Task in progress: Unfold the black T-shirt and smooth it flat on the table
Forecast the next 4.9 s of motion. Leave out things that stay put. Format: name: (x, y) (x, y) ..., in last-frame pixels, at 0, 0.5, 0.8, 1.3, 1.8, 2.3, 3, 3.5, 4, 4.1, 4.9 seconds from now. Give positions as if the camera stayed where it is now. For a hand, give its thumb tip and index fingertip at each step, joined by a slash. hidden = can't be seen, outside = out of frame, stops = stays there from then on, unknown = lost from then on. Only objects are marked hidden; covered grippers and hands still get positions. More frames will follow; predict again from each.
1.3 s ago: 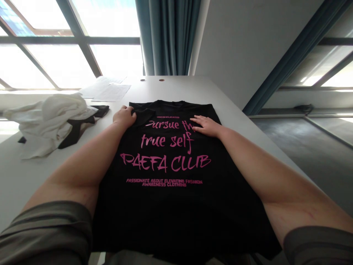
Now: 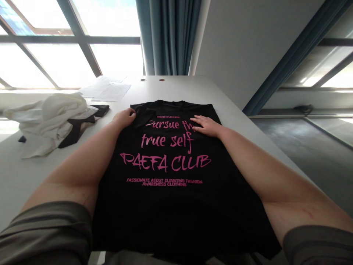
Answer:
right hand: (192, 128)/(190, 119) (192, 128)/(189, 119) (192, 128)/(190, 119) (192, 128)/(190, 119) (192, 128)/(190, 119) (192, 128)/(189, 119) (208, 120)/(206, 116) stops

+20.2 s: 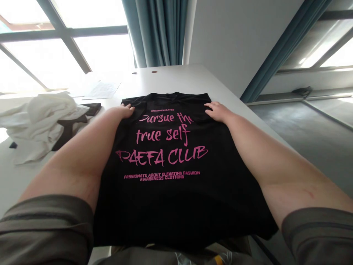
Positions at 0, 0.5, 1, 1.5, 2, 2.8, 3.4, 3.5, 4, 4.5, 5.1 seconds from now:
left hand: (137, 109)/(131, 104) (141, 105)/(138, 101) (141, 104)/(139, 99) (144, 106)/(144, 104) (146, 106)/(145, 103) (143, 104)/(138, 101) stops

